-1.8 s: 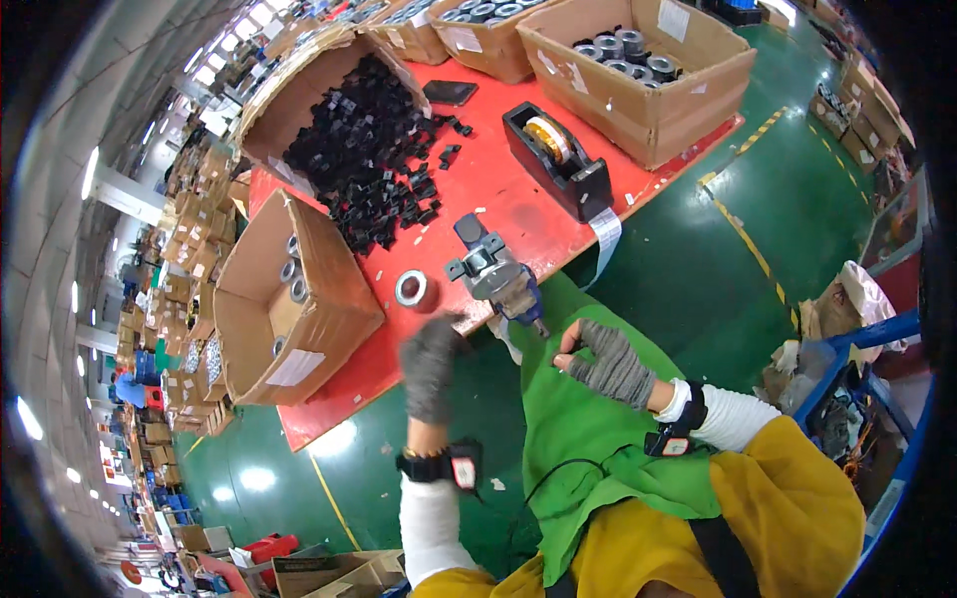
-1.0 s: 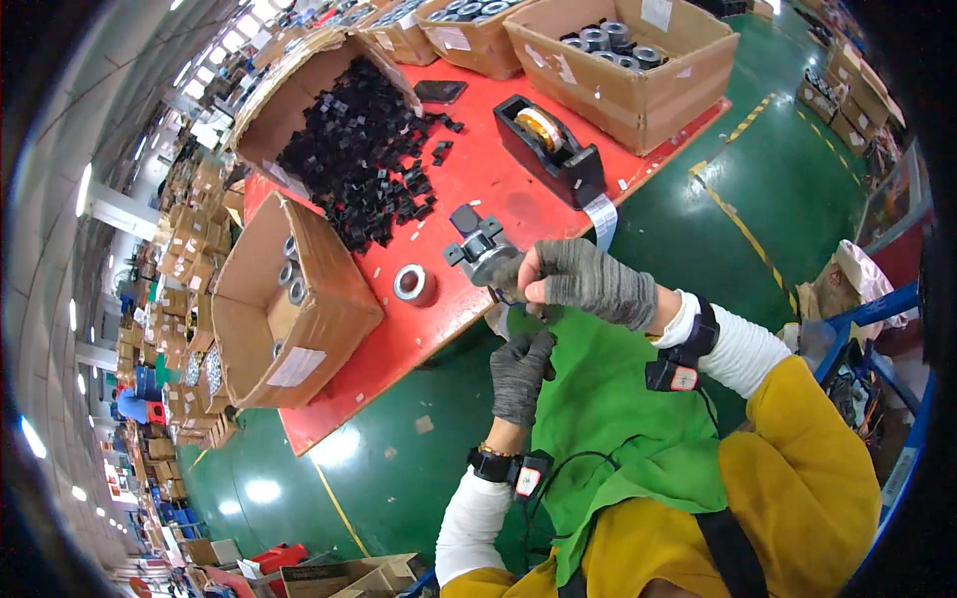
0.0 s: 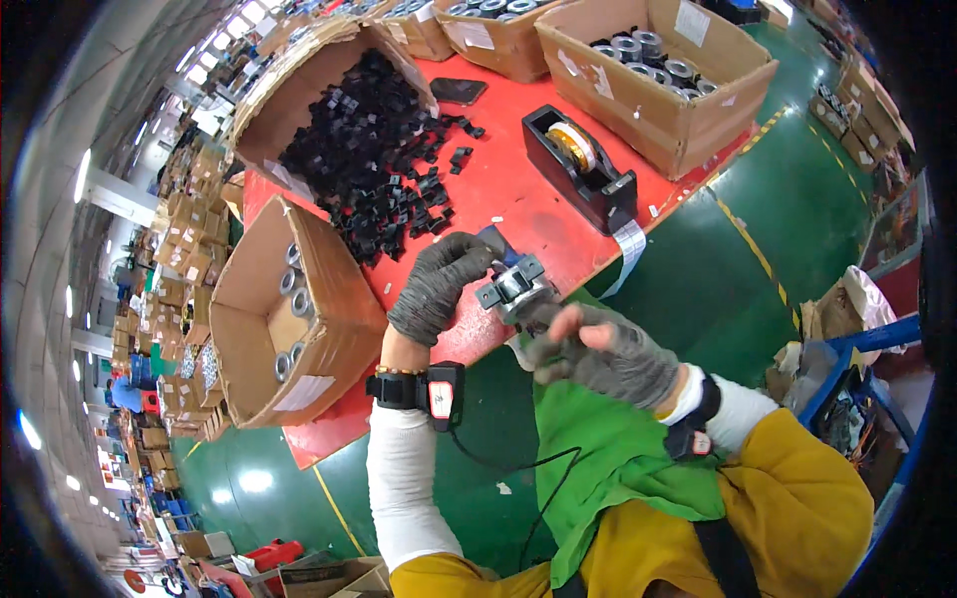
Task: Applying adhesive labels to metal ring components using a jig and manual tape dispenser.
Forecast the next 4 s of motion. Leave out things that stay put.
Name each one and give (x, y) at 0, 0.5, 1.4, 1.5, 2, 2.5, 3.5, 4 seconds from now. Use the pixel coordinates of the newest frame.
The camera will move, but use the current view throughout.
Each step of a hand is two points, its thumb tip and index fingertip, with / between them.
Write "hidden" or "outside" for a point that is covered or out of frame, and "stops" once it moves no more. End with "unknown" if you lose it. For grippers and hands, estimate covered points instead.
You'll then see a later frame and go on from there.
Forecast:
metal ring with black bracket: (525, 296) (525, 296) (525, 296) (525, 296) (525, 296) (510, 290) (673, 37) hidden
metal vise handle: (574, 354) (574, 354) hidden hidden hidden (556, 358) (594, 340) (594, 340)
left hand: (488, 258)/(492, 251) (476, 246)/(466, 223) (539, 337)/(541, 323) (533, 346)/(531, 334) (498, 338)/(468, 311) (497, 311)/(477, 284) (391, 369)/(368, 352) (399, 431)/(379, 421)
right hand: (595, 314)/(573, 328) (494, 266)/(489, 256) (552, 320)/(525, 304) (554, 346)/(519, 307) (547, 313)/(529, 317) (556, 385)/(553, 360) (683, 38)/(685, 38) (675, 77)/(674, 78)

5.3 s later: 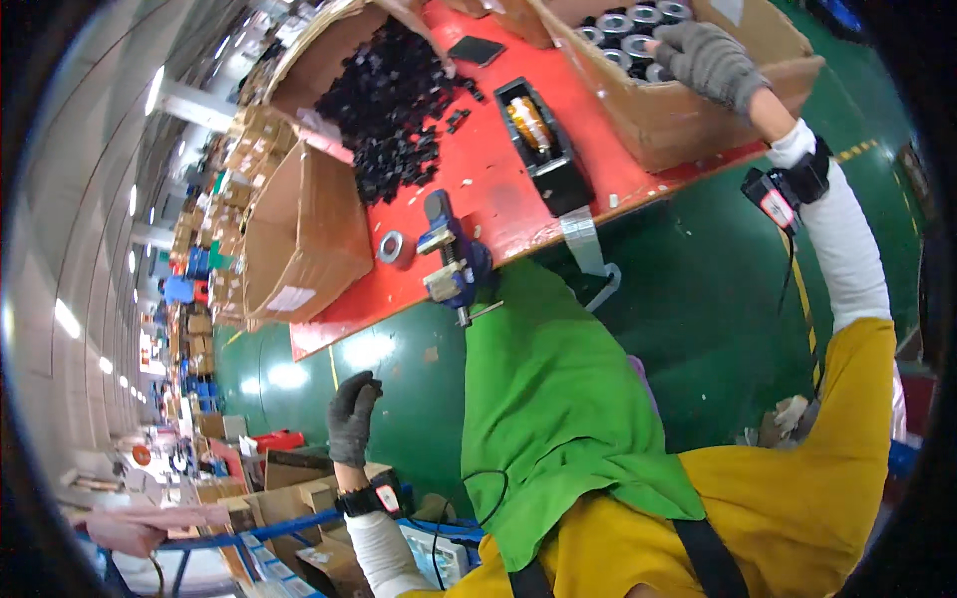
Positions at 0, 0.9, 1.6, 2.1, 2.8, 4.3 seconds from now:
silver metal ring: (395, 248) (386, 249) (388, 281) (418, 252) (427, 252) (412, 257)
metal vise handle: (483, 311) (483, 311) (483, 311) (483, 311) (492, 319) (462, 321)
left hand: (370, 389)/(368, 375) (397, 267)/(378, 244) (395, 289)/(382, 258) (428, 265)/(407, 225) (439, 259)/(422, 220) (597, 252)/(596, 234)
right hand: (650, 48)/(664, 47) (666, 39)/(683, 41) (691, 46)/(709, 45) (509, 334)/(506, 288) (491, 338)/(497, 310) (589, 251)/(597, 240)

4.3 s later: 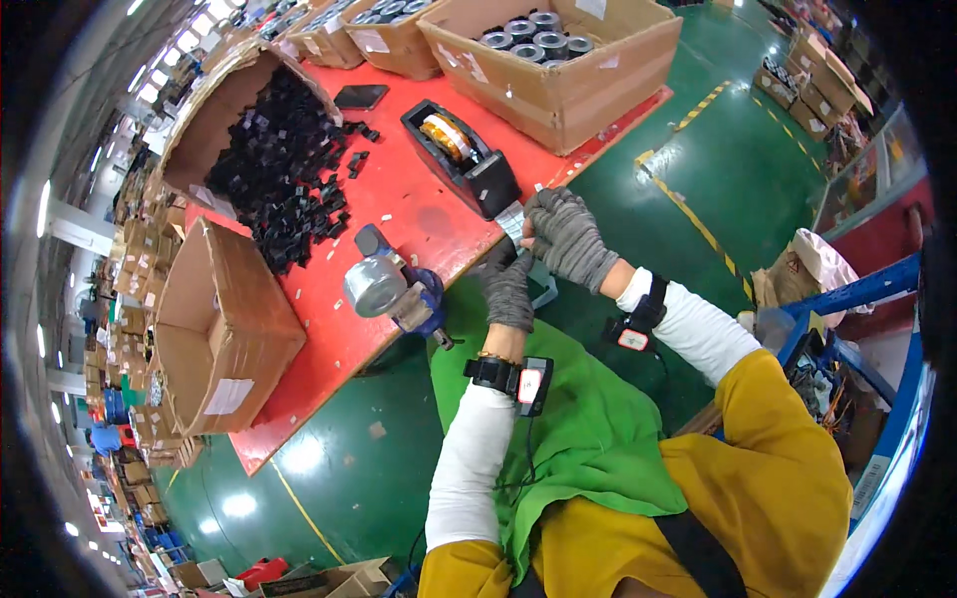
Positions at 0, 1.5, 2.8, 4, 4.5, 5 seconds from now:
black plastic bracket: hidden (307, 283) (428, 354) (352, 281) stops
strip of clear tape: hidden hidden hidden hidden (477, 169) (566, 256)
white label strip: (513, 224) (457, 279) stops
left hand: (532, 247)/(523, 233) (295, 256)/(311, 271) (378, 306)/(434, 318) (363, 345)/(383, 331) (445, 195)/(499, 183) (480, 159)/(504, 168)
right hand: (529, 245)/(532, 231) (419, 248)/(431, 234) (435, 387)/(413, 330) (489, 131)/(499, 115) (498, 182)/(510, 178) (616, 304)/(624, 296)

